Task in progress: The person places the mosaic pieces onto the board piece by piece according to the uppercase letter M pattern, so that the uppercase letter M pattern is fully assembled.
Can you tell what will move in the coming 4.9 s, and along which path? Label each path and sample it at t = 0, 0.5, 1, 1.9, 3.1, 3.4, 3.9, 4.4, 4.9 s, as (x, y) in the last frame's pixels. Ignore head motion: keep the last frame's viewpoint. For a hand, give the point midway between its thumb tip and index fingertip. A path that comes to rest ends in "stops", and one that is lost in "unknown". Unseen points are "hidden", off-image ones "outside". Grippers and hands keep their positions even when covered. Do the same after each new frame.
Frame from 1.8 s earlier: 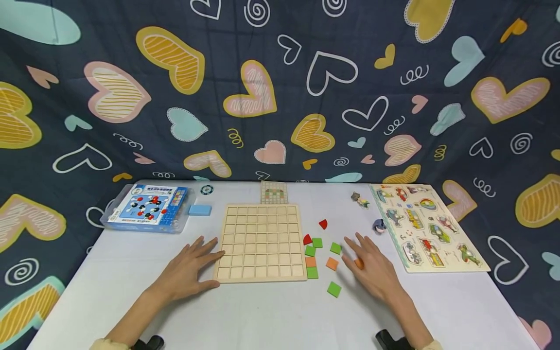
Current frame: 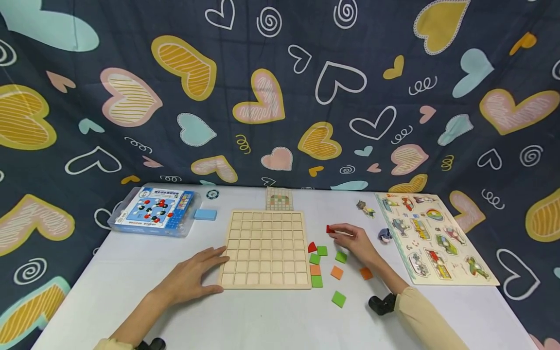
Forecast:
red quarter-circle tile: (330, 229) (327, 222) (327, 223) (319, 225) (270, 229) (260, 230) (249, 233) stops
right hand: (329, 232) (328, 221) (326, 221) (319, 223) (270, 228) (261, 229) (248, 232) stops

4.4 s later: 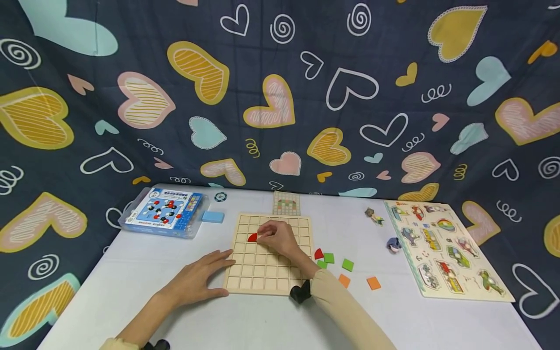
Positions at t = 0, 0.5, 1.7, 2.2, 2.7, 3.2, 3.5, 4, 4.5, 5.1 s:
green square tile: (348, 264) (348, 264) (348, 264) (348, 264) (349, 263) (349, 257) (346, 251) (333, 242) (317, 236) (286, 234)
right hand: (254, 236) (250, 235) (317, 234) (345, 252) (349, 264) (350, 258) (348, 251) (335, 241) (319, 235) (288, 233)

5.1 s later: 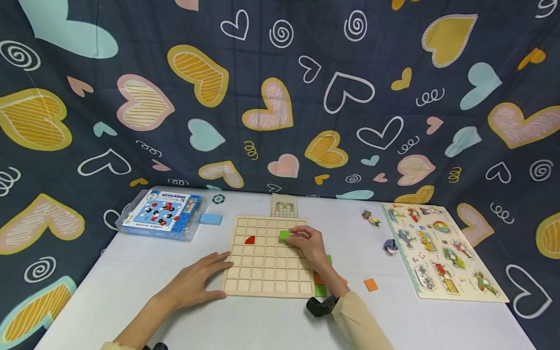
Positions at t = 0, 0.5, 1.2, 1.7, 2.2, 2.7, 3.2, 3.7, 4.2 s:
green square tile: (284, 235) (266, 239) (262, 239) stops
orange square tile: (371, 285) (371, 285) (371, 285) (371, 285) (371, 285) (371, 285) (371, 283) (373, 280) (367, 272)
right hand: (286, 235) (267, 238) (264, 238) (272, 233) (326, 231) (366, 258) (370, 282) (373, 282) (369, 272)

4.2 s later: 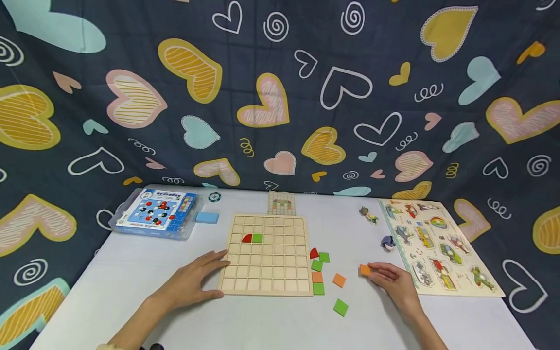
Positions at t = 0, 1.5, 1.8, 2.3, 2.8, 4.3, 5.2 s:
orange square tile: (365, 270) (303, 241) (292, 240) (278, 238) (273, 238) stops
right hand: (367, 269) (303, 242) (292, 240) (278, 238) (272, 237) (327, 254) (324, 248)

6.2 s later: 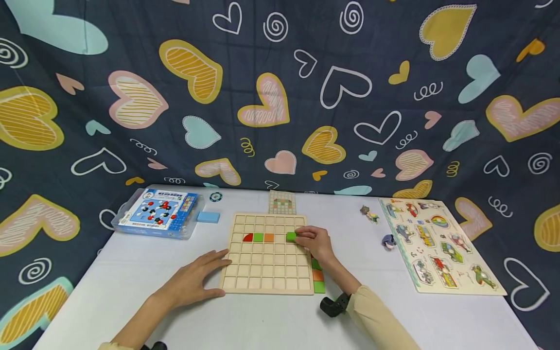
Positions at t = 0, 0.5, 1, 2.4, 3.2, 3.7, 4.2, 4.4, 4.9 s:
green square tile: (291, 237) (284, 237) (281, 237) stops
red quarter-circle tile: (315, 252) (315, 252) (315, 252) (315, 252) (323, 242) (322, 240) (324, 237) (320, 236) (302, 235)
right hand: (292, 236) (284, 237) (282, 236) (320, 248) (324, 244) (323, 242) (324, 238) (321, 237) (301, 236)

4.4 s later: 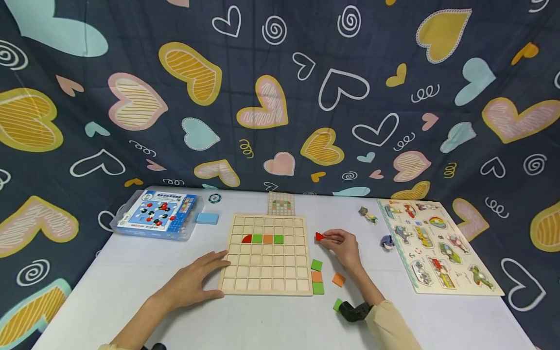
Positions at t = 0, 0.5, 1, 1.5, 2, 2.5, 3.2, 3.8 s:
red quarter-circle tile: (318, 237) (300, 236) (290, 239) stops
right hand: (319, 238) (300, 237) (290, 240) (287, 241) (308, 240) (340, 264) (336, 304) (341, 295)

